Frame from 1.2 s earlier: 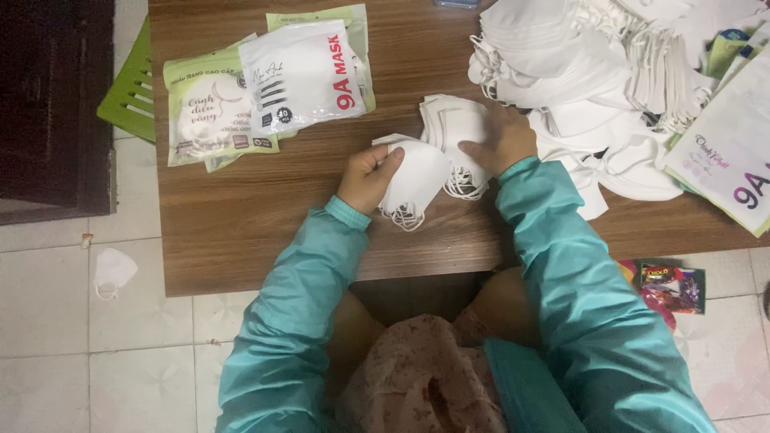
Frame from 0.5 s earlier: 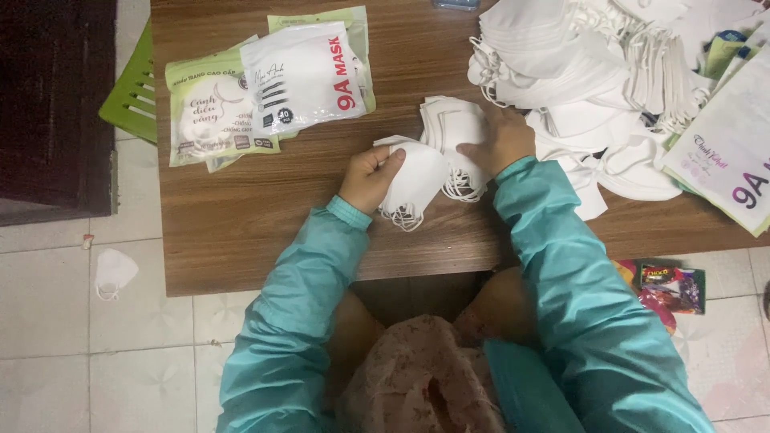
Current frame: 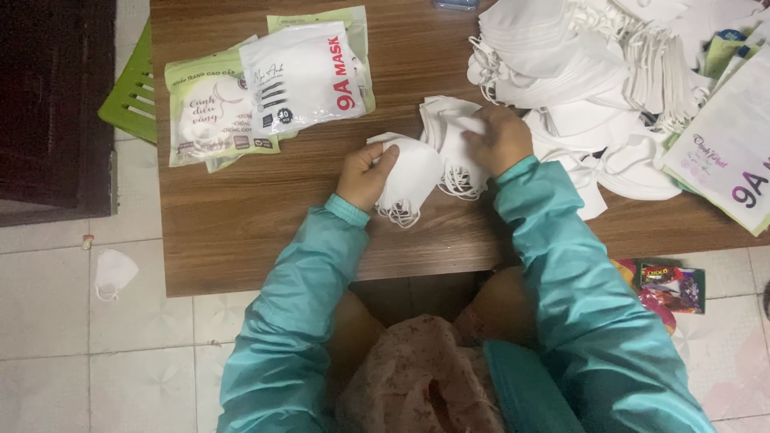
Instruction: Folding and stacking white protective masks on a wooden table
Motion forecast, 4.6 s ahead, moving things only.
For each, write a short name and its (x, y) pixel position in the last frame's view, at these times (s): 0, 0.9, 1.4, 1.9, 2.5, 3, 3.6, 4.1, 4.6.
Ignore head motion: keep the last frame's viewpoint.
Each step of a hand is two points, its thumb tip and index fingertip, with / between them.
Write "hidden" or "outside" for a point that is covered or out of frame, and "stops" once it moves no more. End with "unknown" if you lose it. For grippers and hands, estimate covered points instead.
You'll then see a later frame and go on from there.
white folded mask: (461, 142) (426, 178) (423, 181) hidden hidden hidden hidden hidden hidden
left hand: (394, 147)/(402, 150) (401, 147)/(410, 152) (413, 155)/(418, 155) (402, 150)/(408, 149) (402, 153)/(408, 152) (398, 150)/(405, 150) (401, 151)/(406, 152) (400, 152)/(407, 152) (389, 143)/(395, 145)
right hand: (466, 133)/(472, 116) (425, 164)/(431, 155) (419, 166)/(425, 157) (456, 130)/(458, 118) (455, 148)/(475, 100) (476, 122)/(476, 110) (462, 142)/(469, 112) (464, 145)/(469, 127) (490, 112)/(489, 106)

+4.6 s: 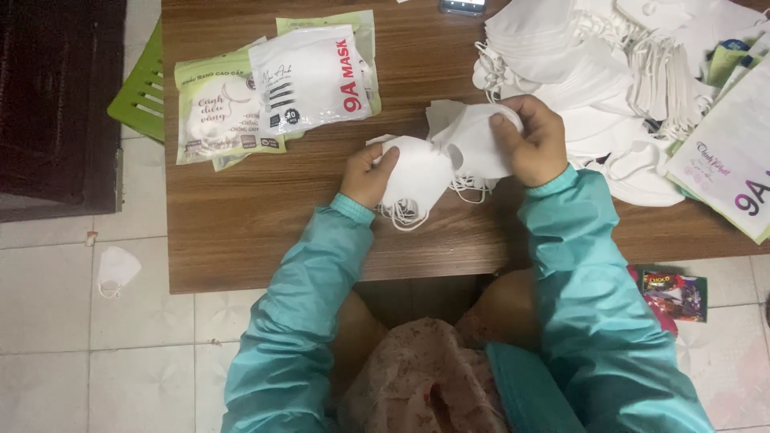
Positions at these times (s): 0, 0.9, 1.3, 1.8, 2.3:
white folded mask: (479, 140) (439, 178) stops
left hand: (395, 145)/(401, 147) (408, 150)/(416, 154) (415, 155)/(422, 155) stops
right hand: (496, 116)/(495, 110) (442, 156)/(445, 156) (436, 164)/(438, 163) (458, 137)/(456, 133) (461, 150)/(484, 105)

